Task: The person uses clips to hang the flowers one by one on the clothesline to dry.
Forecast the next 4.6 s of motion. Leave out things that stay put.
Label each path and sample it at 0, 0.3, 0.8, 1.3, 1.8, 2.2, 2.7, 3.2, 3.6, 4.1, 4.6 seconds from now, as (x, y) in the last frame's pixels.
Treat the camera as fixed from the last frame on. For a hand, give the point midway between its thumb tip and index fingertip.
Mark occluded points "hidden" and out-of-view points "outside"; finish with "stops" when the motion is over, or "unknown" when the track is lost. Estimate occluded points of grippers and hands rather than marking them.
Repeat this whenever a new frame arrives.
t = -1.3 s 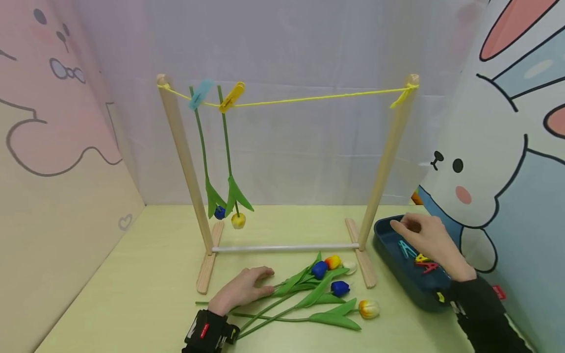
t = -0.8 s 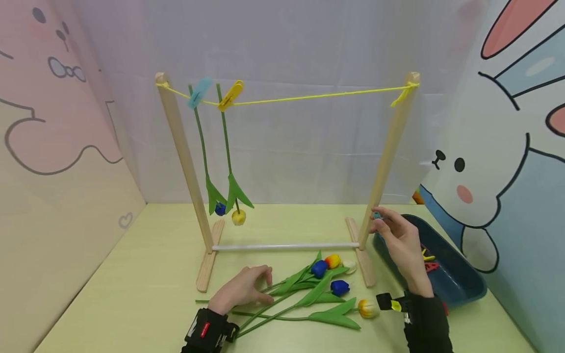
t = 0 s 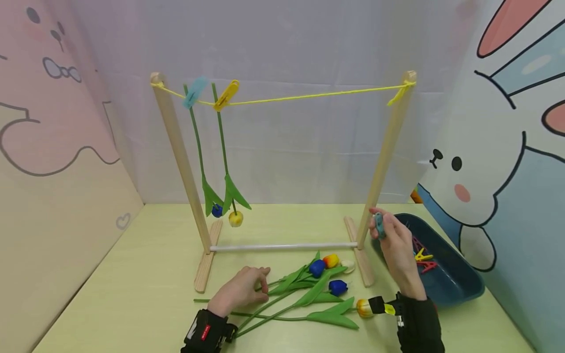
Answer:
blue tulip: (284, 284) (284, 284) (283, 282) (282, 282) (279, 281) (276, 278) (273, 266) (267, 250) (259, 230) (256, 238) (232, 233)
left hand: (266, 301) (266, 301) (266, 302) (269, 299) (269, 297) (267, 291) (262, 277) (258, 260) (250, 241) (239, 237) (225, 229)

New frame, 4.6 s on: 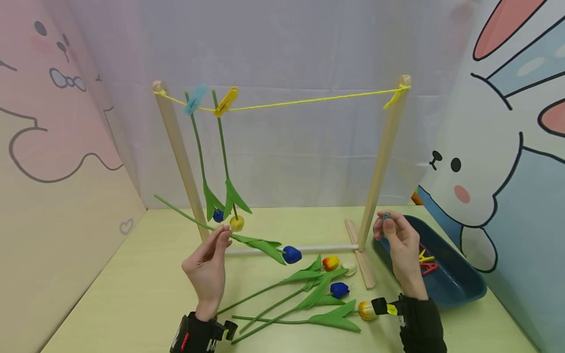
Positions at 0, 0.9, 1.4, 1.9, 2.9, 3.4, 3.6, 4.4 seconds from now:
blue tulip: (233, 236) (222, 228) (237, 213) (246, 198) (255, 170) (256, 165) (257, 165) hidden
light blue clip: (386, 223) (388, 214) (379, 193) (360, 185) (306, 122) (275, 99) (268, 95) hidden
left hand: (226, 232) (223, 228) (240, 218) (250, 204) (258, 178) (260, 174) (261, 172) unknown
right hand: (380, 217) (385, 206) (372, 191) (355, 180) (302, 117) (273, 86) (265, 81) unknown

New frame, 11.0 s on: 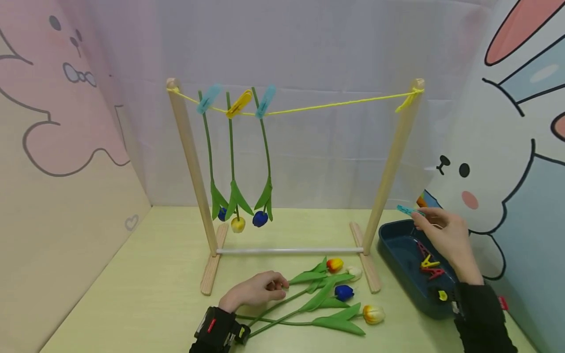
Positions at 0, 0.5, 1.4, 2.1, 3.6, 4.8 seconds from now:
red and yellow tulip: (291, 281) (291, 281) (290, 281) (288, 281) (284, 270) (280, 245)
teal clip: (409, 211) (374, 217) (368, 226) (370, 228) (372, 228) (387, 224)
left hand: (285, 292) (284, 291) (268, 294) (267, 292) (266, 275) (257, 243)
right hand: (413, 213) (380, 217) (373, 224) (372, 224) (375, 223) (390, 220)

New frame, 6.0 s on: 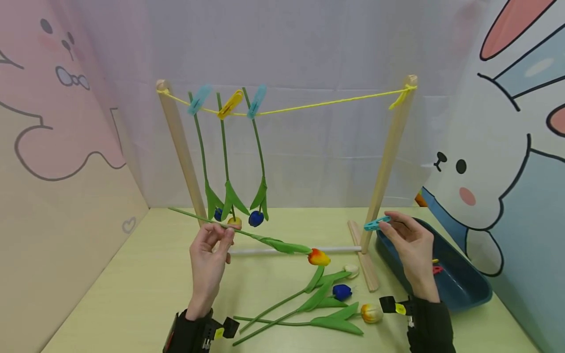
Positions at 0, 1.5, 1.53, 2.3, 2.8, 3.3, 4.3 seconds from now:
red and yellow tulip: (254, 236) (272, 201) (272, 200) (277, 179) (281, 166) (282, 161) hidden
teal clip: (377, 224) (353, 169) (352, 167) (326, 132) (310, 110) (296, 101) hidden
left hand: (229, 234) (265, 199) (267, 197) unknown
right hand: (382, 220) (355, 162) (354, 160) (330, 127) (316, 102) (303, 89) unknown

